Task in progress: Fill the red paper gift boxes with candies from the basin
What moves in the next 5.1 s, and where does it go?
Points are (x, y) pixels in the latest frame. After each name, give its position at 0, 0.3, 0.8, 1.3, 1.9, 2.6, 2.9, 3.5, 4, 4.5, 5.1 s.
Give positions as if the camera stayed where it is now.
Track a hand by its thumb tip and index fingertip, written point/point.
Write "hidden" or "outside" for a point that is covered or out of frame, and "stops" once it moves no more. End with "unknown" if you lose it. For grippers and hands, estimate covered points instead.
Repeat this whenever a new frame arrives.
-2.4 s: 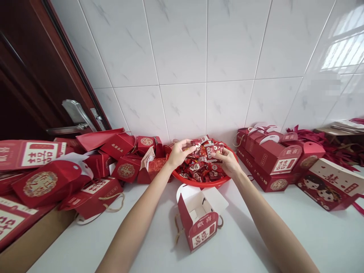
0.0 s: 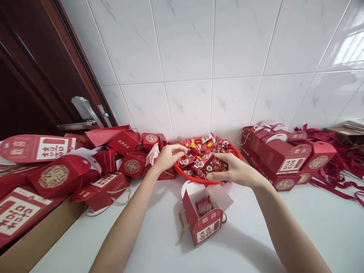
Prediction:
red gift box with twine handles: (203, 218) (203, 218) (203, 218) (203, 218) (202, 221) (199, 231) (199, 231) (205, 235) (216, 221) (231, 219) (330, 200)
brown Dove chocolate packet: (216, 165) (218, 155) (225, 152) (228, 155) (198, 217) hidden hidden hidden hidden hidden hidden
small orange-red candy: hidden hidden (194, 142) (203, 185) hidden hidden hidden hidden hidden hidden hidden
left hand: (183, 153)/(188, 154) (185, 140)/(190, 138) (197, 144)/(198, 141) (199, 182)/(209, 166) (179, 217)/(191, 196) (193, 222)/(200, 188) (196, 225)/(198, 186) (201, 243)/(206, 223) (207, 208)/(209, 187) (267, 203)/(258, 170) (210, 206)/(212, 202)
right hand: (206, 175)/(215, 173) (213, 156)/(210, 157) (221, 155)/(217, 154) (225, 163)/(219, 156) (208, 190)/(206, 179) (211, 245)/(205, 229) (213, 247)/(212, 228) (211, 230)/(207, 205) (227, 190)/(237, 189) (231, 187)/(238, 181) (352, 176)/outside

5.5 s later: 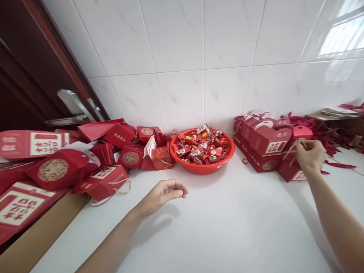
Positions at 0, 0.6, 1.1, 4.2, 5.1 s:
red gift box with red cord handle: (131, 157) (128, 159) (128, 155) (186, 197) (194, 195)
left hand: (184, 193)/(186, 193) (133, 160)/(131, 152) (135, 160)/(115, 142) (184, 190)/(186, 182) (172, 200)/(184, 175)

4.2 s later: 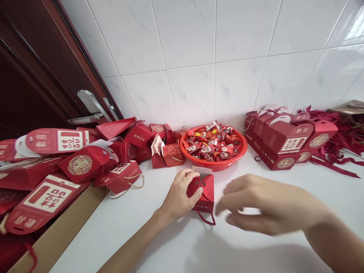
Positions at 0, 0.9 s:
left hand: (199, 186)/(201, 178) (187, 194)/(198, 171)
right hand: (215, 212)/(210, 210) (222, 183)/(218, 179)

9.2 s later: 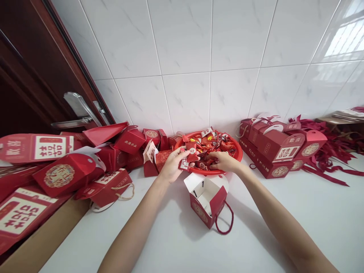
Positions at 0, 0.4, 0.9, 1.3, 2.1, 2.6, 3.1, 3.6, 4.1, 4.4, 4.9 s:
bunch of red and white candies: (188, 157) (190, 160) (189, 160) (187, 159) (185, 157) (184, 157) (184, 157) (188, 159) (189, 162) (197, 176) (202, 188)
orange-red candy packet: hidden hidden hidden hidden hidden hidden (208, 139) (214, 141) (202, 202) stops
left hand: (191, 151)/(191, 150) (192, 155)/(192, 150) (194, 155)/(192, 149) (193, 155)/(191, 147) (190, 154)/(188, 146) (190, 154)/(188, 146) (189, 154)/(188, 147) (192, 156)/(190, 147) (195, 158)/(194, 149) (211, 184)/(214, 171) (210, 193)/(217, 180)
right hand: (212, 167)/(206, 163) (212, 150)/(215, 150) (210, 155)/(211, 155) (214, 149)/(216, 153) (216, 159)/(208, 155) (210, 164)/(212, 166) (207, 147)/(205, 146) (217, 143)/(210, 142) (211, 161)/(207, 161) (215, 157)/(213, 159) (220, 186)/(216, 192)

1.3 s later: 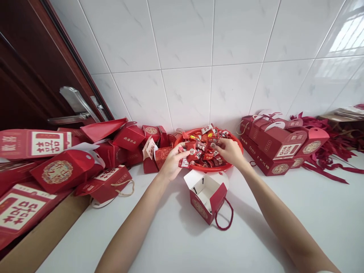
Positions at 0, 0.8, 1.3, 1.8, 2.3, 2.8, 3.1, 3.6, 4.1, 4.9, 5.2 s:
bunch of red and white candies: (187, 156) (185, 154) (185, 154) (184, 154) (188, 155) (189, 159) (197, 173) (202, 185) (207, 198) stops
orange-red candy packet: hidden hidden hidden (209, 136) (214, 137) (203, 199) stops
left hand: (193, 151)/(191, 144) (191, 150)/(189, 143) (190, 151)/(188, 143) (189, 151)/(188, 143) (192, 152)/(191, 144) (196, 155)/(194, 146) (211, 181)/(214, 168) (210, 189)/(218, 177) (205, 217)/(213, 193) (208, 212)/(213, 191) (207, 192)/(212, 181)
right hand: (214, 146)/(217, 150) (216, 156)/(209, 152) (211, 161)/(212, 163) (207, 144)/(205, 143) (217, 140)/(210, 138) (212, 158)/(208, 158) (216, 154)/(214, 156) (220, 183)/(217, 189) (227, 169)/(223, 171) (223, 154)/(220, 151) (224, 145)/(225, 143)

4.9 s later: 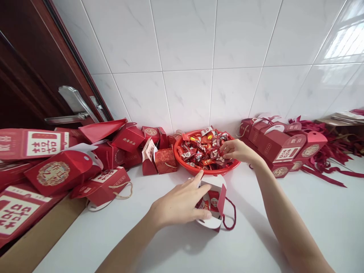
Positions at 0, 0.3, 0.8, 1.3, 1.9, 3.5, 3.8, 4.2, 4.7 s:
red gift box with red cord handle: (210, 205) (209, 207) (208, 205) (209, 204) (209, 209) (210, 205) (206, 201) (205, 207) (203, 208)
left hand: (209, 216)/(213, 194) (208, 195)/(212, 183) (205, 176)/(208, 173) (200, 180)/(203, 172) (201, 183)/(210, 182) (194, 192)/(206, 190) (198, 186)/(199, 188) (195, 214)/(204, 208) (199, 204)/(204, 193)
right hand: (224, 156)/(221, 153) (225, 147)/(225, 145) (214, 150)/(214, 147) (221, 165)/(222, 167) (228, 150)/(226, 152) (220, 189)/(212, 187) (221, 198)/(221, 187) (217, 196)/(212, 189) (214, 219)/(200, 207)

